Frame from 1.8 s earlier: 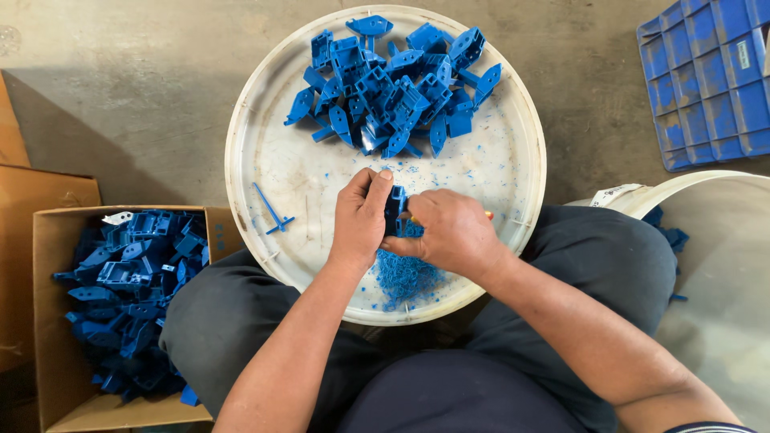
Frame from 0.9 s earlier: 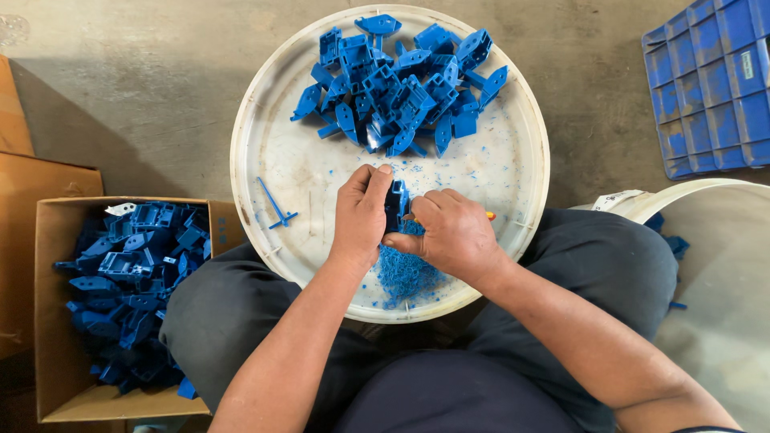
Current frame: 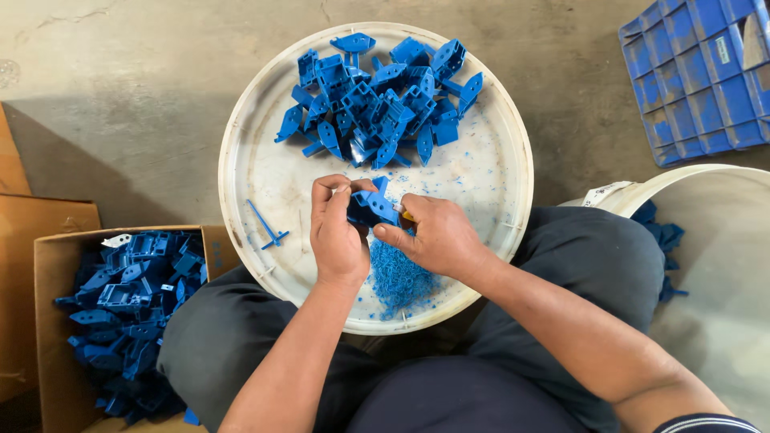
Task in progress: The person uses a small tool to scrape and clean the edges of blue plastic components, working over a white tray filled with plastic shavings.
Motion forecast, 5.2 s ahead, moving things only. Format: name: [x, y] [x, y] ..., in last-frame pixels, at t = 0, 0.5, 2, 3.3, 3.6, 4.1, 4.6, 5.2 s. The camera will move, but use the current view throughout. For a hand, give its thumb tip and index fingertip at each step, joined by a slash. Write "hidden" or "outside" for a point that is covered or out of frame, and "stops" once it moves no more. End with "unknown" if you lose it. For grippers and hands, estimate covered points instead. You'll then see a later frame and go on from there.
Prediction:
yellow-handled scraping tool: [417, 218] [413, 221] [409, 219] [414, 214] [414, 211] [422, 217] [428, 208] [432, 206]
left hand: [342, 189]/[346, 185] [340, 191]/[344, 184] [361, 181]/[361, 197] [355, 178]/[359, 197] [354, 178]/[360, 200] [359, 175]/[362, 199] [356, 174]/[360, 196] [373, 182]/[366, 206]
right hand: [377, 235]/[408, 222] [377, 226]/[413, 232] [396, 221]/[405, 223] [376, 241]/[401, 215] [378, 239]/[400, 210] [382, 240]/[399, 214] [377, 249]/[397, 210] [381, 255]/[409, 233]

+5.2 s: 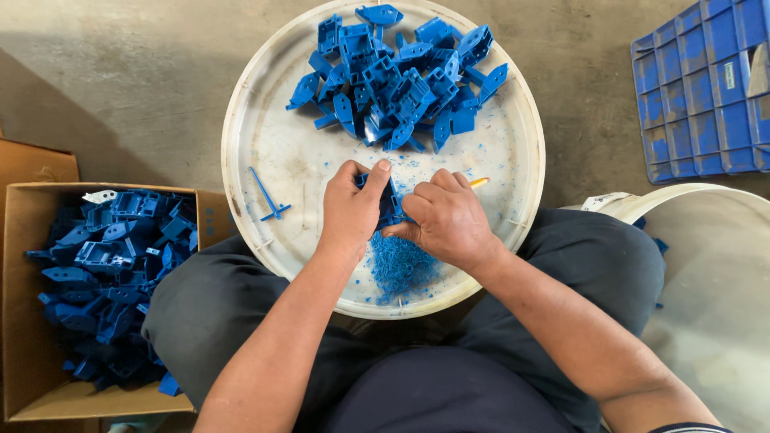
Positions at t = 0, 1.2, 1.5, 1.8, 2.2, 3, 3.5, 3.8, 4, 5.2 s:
blue plastic component: [387, 203] [390, 197] [395, 190] [393, 202] [392, 214] stops
yellow-handled scraping tool: [445, 195] [428, 212] [439, 192] [428, 194] [420, 200] [423, 204] [426, 211] [423, 229] [422, 210] [424, 212]
left hand: [386, 163]/[375, 188] [385, 162]/[383, 173] [386, 166]/[382, 160] [393, 171]/[392, 173] [397, 168]/[400, 178] [404, 173]/[400, 182] [405, 174]/[399, 182] [399, 169]/[396, 177] stops
right hand: [388, 239]/[419, 220] [390, 229]/[414, 209] [413, 195]/[421, 189] [405, 201]/[413, 197] [384, 252]/[408, 198] [383, 250]/[417, 207] [381, 248]/[418, 216] [382, 245]/[417, 231] [383, 248]/[414, 216] [382, 243]/[419, 221]

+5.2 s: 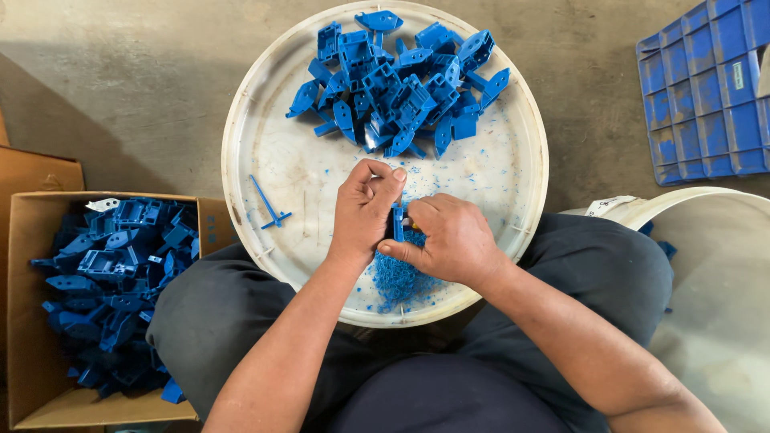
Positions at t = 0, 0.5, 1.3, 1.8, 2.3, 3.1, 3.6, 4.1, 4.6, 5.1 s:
blue plastic component: [396, 221] [395, 220] [395, 221] [397, 207] [397, 206] [399, 209] [398, 208] [392, 198] [399, 187] [397, 186]
yellow-handled scraping tool: [426, 221] [440, 221] [442, 227] [431, 213] [436, 193] [435, 199] [434, 205] [434, 210] [438, 200] [445, 208]
left hand: [402, 174]/[393, 183] [398, 172]/[390, 180] [400, 173]/[388, 182] [388, 170]/[394, 179] [384, 171]/[394, 189] [390, 173]/[399, 192] [389, 173]/[396, 194] [379, 169]/[387, 185] [394, 190]/[394, 190] [396, 190]/[395, 189]
right hand: [383, 253]/[421, 230] [383, 252]/[421, 229] [382, 254]/[424, 239] [402, 218]/[428, 223] [395, 230]/[426, 193] [392, 250]/[431, 203] [385, 243]/[425, 212] [397, 220]/[429, 221] [393, 215]/[432, 212] [399, 211]/[433, 217]

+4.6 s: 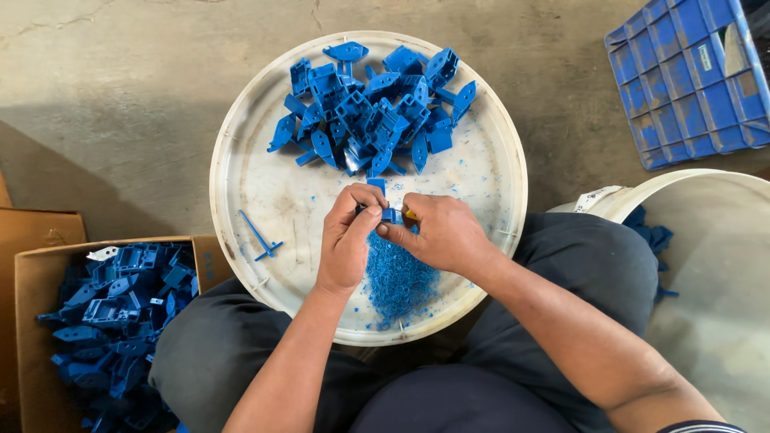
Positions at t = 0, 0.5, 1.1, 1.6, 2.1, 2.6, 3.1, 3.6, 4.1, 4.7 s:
blue plastic component: [379, 207] [377, 206] [370, 225] [373, 225] [375, 224] [376, 224] stops
yellow-handled scraping tool: [419, 215] [427, 222] [409, 227] [407, 227] [408, 227] [410, 225] [409, 227] [419, 222] [423, 206] [416, 216]
left hand: [374, 211]/[374, 210] [377, 211]/[375, 210] [349, 184]/[358, 210] [361, 184]/[362, 214] [365, 185]/[362, 215] [364, 184]/[362, 216] [365, 186]/[364, 217] [369, 185]/[363, 216] [361, 185]/[366, 213] [377, 190]/[375, 211]
right hand: [378, 234]/[415, 226] [383, 229]/[417, 231] [398, 225]/[395, 237] [383, 236]/[386, 231] [383, 234]/[388, 230] [386, 230]/[390, 227] [385, 237]/[389, 231] [384, 238]/[389, 226] [403, 205]/[399, 191] [381, 261]/[403, 216]

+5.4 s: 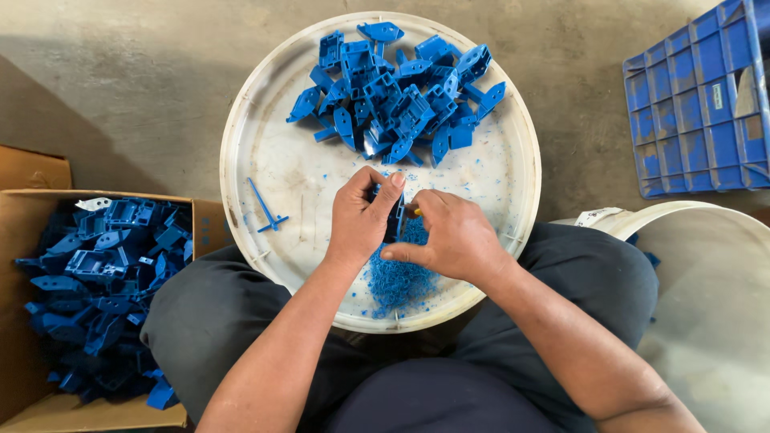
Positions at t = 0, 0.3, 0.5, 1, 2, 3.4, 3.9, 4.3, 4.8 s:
yellow-handled scraping tool: [426, 212] [425, 214] [424, 212] [425, 215] [422, 220] [437, 224] [438, 226] [439, 227] [427, 224]
left hand: [400, 178]/[389, 199] [399, 177]/[387, 200] [400, 177]/[387, 200] [403, 177]/[389, 200] [399, 175]/[387, 199] [393, 169]/[382, 198] [391, 168]/[381, 197] [391, 168]/[383, 197] [377, 164]/[378, 192]
right hand: [386, 258]/[417, 214] [384, 259]/[419, 215] [384, 256]/[420, 216] [385, 254]/[422, 219] [381, 249]/[421, 230] [380, 247]/[417, 229] [381, 248]/[415, 231] [381, 249]/[414, 233] [380, 245]/[416, 226]

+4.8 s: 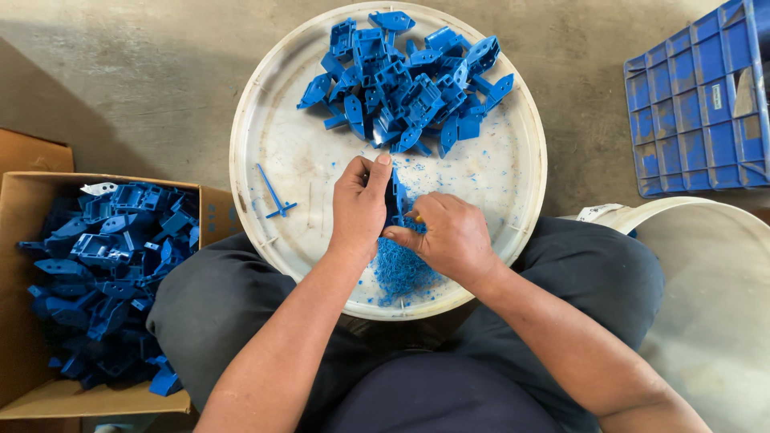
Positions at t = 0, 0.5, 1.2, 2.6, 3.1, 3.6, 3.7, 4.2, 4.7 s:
blue plastic component: [393, 200] [394, 197] [394, 198] [394, 194] [394, 194] [399, 208] [400, 211] stops
yellow-handled scraping tool: [433, 218] [445, 212] [443, 213] [422, 216] [423, 220] [443, 195] [441, 196] stops
left hand: [385, 157]/[384, 185] [374, 155]/[379, 182] [375, 156]/[380, 183] [366, 158]/[372, 185] [367, 160]/[371, 186] [389, 166]/[385, 190] [397, 169]/[388, 191] [402, 171]/[393, 191] [407, 172]/[396, 193]
right hand: [386, 237]/[421, 220] [388, 232]/[418, 213] [386, 232]/[416, 209] [394, 220]/[417, 231] [394, 221]/[421, 236] [430, 181]/[431, 189] [425, 184]/[430, 192] [421, 192]/[427, 197] [421, 195]/[429, 198]

